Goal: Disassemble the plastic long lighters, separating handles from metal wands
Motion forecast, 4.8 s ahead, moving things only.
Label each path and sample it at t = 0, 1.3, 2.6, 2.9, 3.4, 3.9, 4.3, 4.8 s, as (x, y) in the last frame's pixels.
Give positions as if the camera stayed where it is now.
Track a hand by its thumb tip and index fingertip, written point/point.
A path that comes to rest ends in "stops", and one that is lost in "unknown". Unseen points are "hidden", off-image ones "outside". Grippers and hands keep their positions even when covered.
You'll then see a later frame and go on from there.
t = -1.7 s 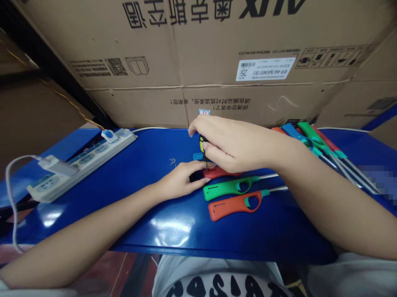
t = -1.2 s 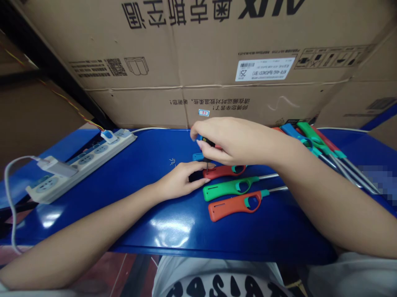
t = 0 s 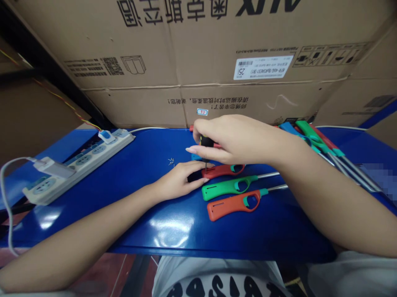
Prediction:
left hand: (209, 181)/(217, 170) (210, 182)/(209, 173) stops
right hand: (197, 148)/(197, 142) (195, 147)/(195, 143) (193, 148)/(191, 144) (192, 147)/(189, 140) (195, 145)/(196, 141) (194, 147)/(194, 144) (195, 147)/(198, 143) (198, 145)/(194, 138)

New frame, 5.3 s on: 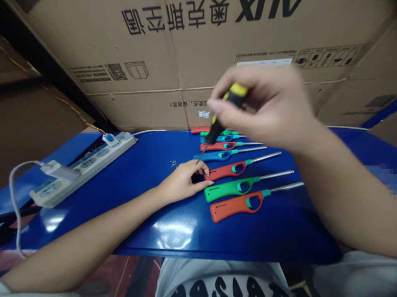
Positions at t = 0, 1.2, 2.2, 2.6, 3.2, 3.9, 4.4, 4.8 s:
black and yellow screwdriver: (220, 121) (255, 182) (262, 171) (315, 124) (311, 134) (306, 133) (245, 147) (232, 134)
bunch of red and green long lighters: (238, 186) (241, 186) (246, 169) (307, 123) (301, 135) (302, 136) (306, 142) hidden
blue long lighter: (224, 154) (224, 154) (224, 154) (226, 155) (223, 156) (225, 158) (231, 172) (232, 177)
red long lighter: (226, 145) (226, 145) (226, 145) (226, 145) (226, 145) (226, 145) (228, 146) (229, 157)
left hand: (214, 182)/(208, 177) (201, 153)/(191, 162) (193, 150)/(189, 149) (201, 156)/(201, 155) (203, 165)/(211, 156) (201, 165)/(210, 159) (208, 180)/(218, 171) (214, 201)/(222, 165)
right hand: (207, 109)/(215, 118) (253, 193)/(251, 188) (253, 177)/(259, 176) (300, 129)/(309, 129) (297, 140)/(309, 133) (299, 139)/(301, 137) (243, 150)/(238, 144) (223, 146)/(229, 147)

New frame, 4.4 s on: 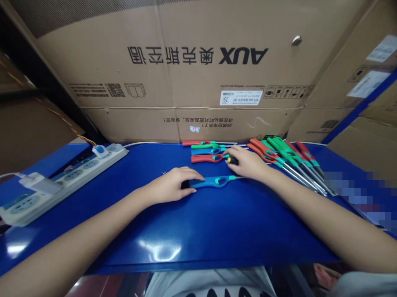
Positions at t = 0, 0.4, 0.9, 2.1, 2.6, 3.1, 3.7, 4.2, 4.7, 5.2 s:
black and yellow screwdriver: (231, 159) (220, 147) (220, 150) (216, 150) (215, 155) (213, 147) (198, 162) (196, 169) (189, 171) (193, 186)
blue long lighter: (218, 181) (219, 186) (217, 190) (216, 193) (218, 196) (225, 193) (224, 193) (222, 193) (200, 203) (200, 203)
red long lighter: (216, 158) (215, 168) (214, 171) (213, 180) (215, 183) (220, 180) (214, 181) stops
blue long lighter: (215, 151) (208, 152) (214, 162) (216, 171) (216, 173) (217, 170) hidden hidden hidden hidden
green long lighter: (213, 146) (213, 146) (210, 150) (210, 161) (209, 164) (212, 162) (187, 166) stops
red long lighter: (203, 143) (203, 143) (203, 143) (208, 152) (207, 156) stops
left hand: (197, 190)/(207, 181) (203, 210)/(210, 175) (201, 198)/(211, 181) (200, 201)/(204, 179) (201, 204)/(201, 168) (213, 204)/(204, 168) (202, 206)/(196, 196) (205, 212)/(192, 199) (204, 208)/(207, 194) (204, 207)/(206, 193)
right hand: (229, 161)/(225, 156) (211, 158)/(217, 159) (216, 158)/(219, 158) (213, 155)/(212, 155) (214, 165)/(213, 162) (209, 153)/(213, 153) (185, 167)/(201, 167) (184, 173)/(199, 174) (176, 168)/(196, 171) (181, 194)/(187, 188)

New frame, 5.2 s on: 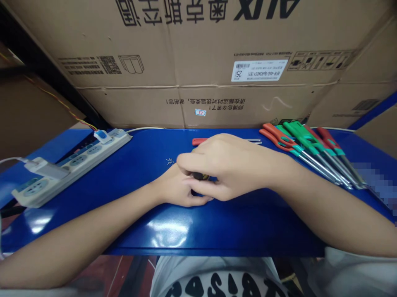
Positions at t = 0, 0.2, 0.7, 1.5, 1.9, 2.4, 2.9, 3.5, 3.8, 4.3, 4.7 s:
black and yellow screwdriver: (200, 175) (199, 166) (205, 162) (203, 160) (203, 163) (202, 167) (202, 163) (204, 166) (204, 162) (204, 161) (200, 159)
blue long lighter: (206, 192) (206, 192) (226, 184) (217, 187) (222, 186) (218, 187) (218, 187) (221, 186) (217, 187) (221, 186) (213, 188)
left hand: (211, 196)/(214, 182) (212, 198)/(215, 178) (212, 199)/(205, 185) (211, 199)/(211, 182) (209, 197)/(212, 181) (208, 195)/(212, 183) (209, 194)/(210, 184) (208, 194)/(207, 187) stops
right hand: (186, 184)/(194, 177) (192, 170)/(193, 165) (193, 165)/(197, 164) (197, 163)/(193, 156) (189, 163)/(193, 162) (188, 168)/(193, 163) (190, 165)/(194, 159) (190, 160)/(194, 157) (193, 164)/(193, 159) (191, 164)/(195, 159) (193, 164)/(191, 154)

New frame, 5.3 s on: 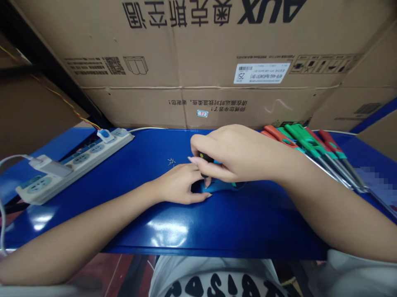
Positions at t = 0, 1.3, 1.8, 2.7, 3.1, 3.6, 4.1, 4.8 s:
black and yellow screwdriver: (206, 161) (206, 162) (207, 162) (208, 164) (204, 157) (215, 140) (208, 133) (205, 138)
blue long lighter: (224, 186) (217, 187) (222, 186) (219, 187) (221, 186) (235, 182) stops
left hand: (209, 195)/(208, 187) (210, 195)/(207, 187) (209, 196)/(207, 187) (211, 194)/(206, 186) (211, 195)/(203, 188) (205, 186)/(205, 188) (180, 150)/(175, 157) (172, 158)/(165, 162)
right hand: (194, 162)/(195, 156) (196, 164)/(195, 161) (196, 162)/(195, 161) (197, 169)/(196, 165) (200, 162)/(194, 154) (210, 136)/(208, 135) (197, 132)/(201, 126) (194, 139)/(200, 136)

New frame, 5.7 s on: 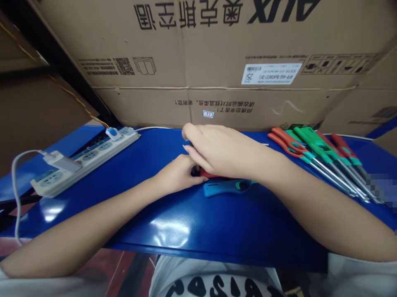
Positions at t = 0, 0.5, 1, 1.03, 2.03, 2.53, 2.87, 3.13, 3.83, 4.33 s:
black and yellow screwdriver: (204, 143) (201, 145) (200, 151) (200, 153) (204, 149) (202, 147) stops
red long lighter: (216, 175) (229, 174) (231, 173) (230, 174) (232, 172) (230, 175) (232, 174) stops
left hand: (207, 177)/(210, 167) (207, 179)/(210, 169) (209, 180)/(210, 174) (209, 180)/(210, 174) (209, 181)/(211, 175) (209, 181)/(211, 174) (209, 181)/(212, 174) (209, 181)/(211, 175) (209, 181)/(210, 172) (208, 182)/(207, 176)
right hand: (192, 147)/(192, 144) (191, 143)/(195, 136) (191, 141)/(192, 140) (192, 141)/(190, 141) (191, 145)/(198, 143) (193, 149)/(197, 143) (193, 150)/(197, 147) (194, 149)/(199, 145) (195, 145)/(195, 141) (199, 143)/(198, 139)

